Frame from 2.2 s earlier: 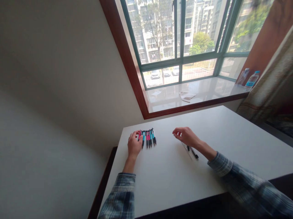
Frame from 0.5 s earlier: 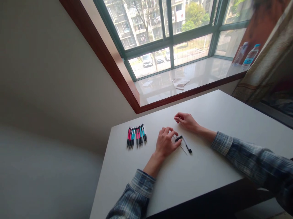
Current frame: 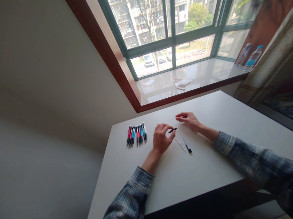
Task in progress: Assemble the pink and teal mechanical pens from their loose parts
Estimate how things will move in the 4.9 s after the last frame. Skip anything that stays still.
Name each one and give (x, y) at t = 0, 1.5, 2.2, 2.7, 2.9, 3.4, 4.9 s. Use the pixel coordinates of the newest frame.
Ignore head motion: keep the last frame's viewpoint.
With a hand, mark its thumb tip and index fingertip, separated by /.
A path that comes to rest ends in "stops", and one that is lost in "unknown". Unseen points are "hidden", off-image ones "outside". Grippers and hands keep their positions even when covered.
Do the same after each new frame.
right hand: (176, 118)/(176, 117) (174, 127)/(173, 125) (173, 128)/(171, 125) (173, 126)/(173, 128) (173, 125)/(176, 130) (173, 126)/(175, 130) (173, 128)/(177, 130)

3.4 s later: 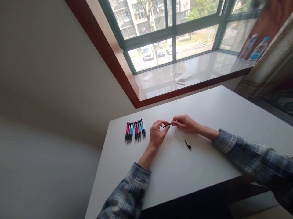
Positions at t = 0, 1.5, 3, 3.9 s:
white pen barrel with black clicker: (187, 142) (187, 142) (170, 131) (165, 126)
left hand: (169, 126)/(170, 124) (169, 127)/(171, 124) (172, 129)/(172, 133) (167, 124)/(169, 129)
right hand: (172, 123)/(173, 126) (172, 124)/(175, 126) (174, 125)/(172, 125) (182, 142)/(179, 140)

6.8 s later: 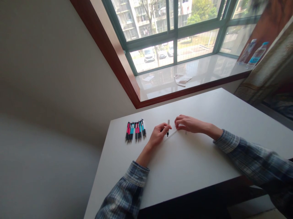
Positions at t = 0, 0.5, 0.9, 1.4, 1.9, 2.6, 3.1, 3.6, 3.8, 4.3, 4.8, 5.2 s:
white pen barrel with black clicker: (168, 128) (169, 129) stops
thin ink refill: (172, 136) (174, 126) (175, 123) (176, 118) (177, 118) (176, 122) (176, 122) (176, 123) (176, 123) (174, 122) stops
small pen spring: (186, 133) (186, 133) (186, 133) (186, 133) (186, 133) (186, 133) (186, 133) (186, 133) (186, 133) (186, 133) (185, 134) (181, 121)
left hand: (171, 125)/(172, 130) (172, 128)/(173, 132) (173, 129)/(173, 133) (173, 131)/(172, 135) (173, 131)/(172, 135) (175, 131)/(173, 136) (175, 131)/(173, 136) (175, 132)/(172, 137) (176, 132)/(172, 137) (174, 130)/(175, 133) stops
right hand: (177, 129)/(178, 130) (177, 124)/(178, 124) (178, 118)/(178, 119) (182, 110)/(181, 104) (182, 109)/(182, 105) (178, 119)/(177, 113) (178, 119)/(177, 113) (178, 119)/(177, 114) (178, 120)/(177, 115) (179, 124)/(175, 119) (185, 136)/(185, 135) (181, 122)/(180, 123)

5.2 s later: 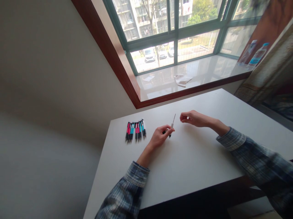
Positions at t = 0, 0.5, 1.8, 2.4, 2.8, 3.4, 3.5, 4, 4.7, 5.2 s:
thin ink refill: (174, 120) (176, 121) (176, 122) (176, 121) (176, 120) (167, 116) (167, 116) (171, 116) (175, 120) (178, 121)
small pen spring: (181, 120) (181, 112) (177, 119) hidden hidden hidden hidden hidden hidden hidden
left hand: (174, 129)/(174, 132) (175, 131)/(174, 134) (176, 131)/(174, 135) (176, 130)/(175, 134) (175, 129)/(175, 133) (172, 126)/(175, 128) (172, 126)/(176, 128) (175, 127)/(179, 129) (175, 130)/(177, 136) (176, 132)/(178, 138)
right hand: (182, 121)/(181, 123) (182, 112)/(181, 110) (179, 120)/(178, 116) (178, 124)/(176, 119) (177, 129)/(175, 126) (172, 127)/(172, 128) (172, 127)/(171, 128) (171, 127)/(171, 129) (185, 104)/(185, 103) (184, 106)/(182, 105)

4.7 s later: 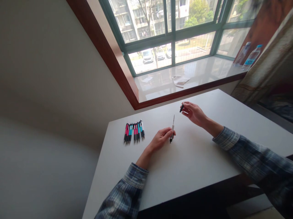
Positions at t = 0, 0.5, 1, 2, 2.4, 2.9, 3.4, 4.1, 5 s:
black pen grip section: (182, 108) (180, 111) (179, 113) (175, 120) (176, 121) (176, 121) (176, 121) (176, 120) (178, 120)
right hand: (184, 104)/(183, 104) (182, 107)/(180, 106) (181, 109)/(179, 108) (177, 117)/(175, 115) (176, 119)/(177, 118) (176, 120)/(175, 120) (176, 121)/(175, 120) (176, 124)/(174, 120) (175, 125)/(176, 124)

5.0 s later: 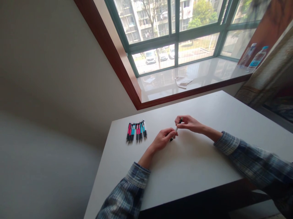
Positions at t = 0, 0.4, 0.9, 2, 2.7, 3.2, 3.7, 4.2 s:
black pen grip section: (180, 122) (178, 122) (178, 121) (179, 117) (179, 116) (185, 110) (180, 119) (158, 128)
white pen barrel with black clicker: (174, 133) (174, 133) (174, 133) (177, 126) (176, 124) (176, 112) (175, 112) (154, 123)
left hand: (176, 132)/(178, 137) (176, 131)/(177, 136) (175, 131)/(177, 137) (176, 131)/(175, 140) (174, 129)/(172, 138) (174, 129)/(174, 138) (171, 129)/(170, 135) (120, 119)/(125, 116)
right hand: (177, 127)/(178, 126) (177, 127)/(177, 125) (178, 124)/(175, 124) (179, 115)/(177, 116) (179, 114)/(178, 115) (185, 108)/(186, 109) (178, 120)/(180, 119) (159, 130)/(158, 128)

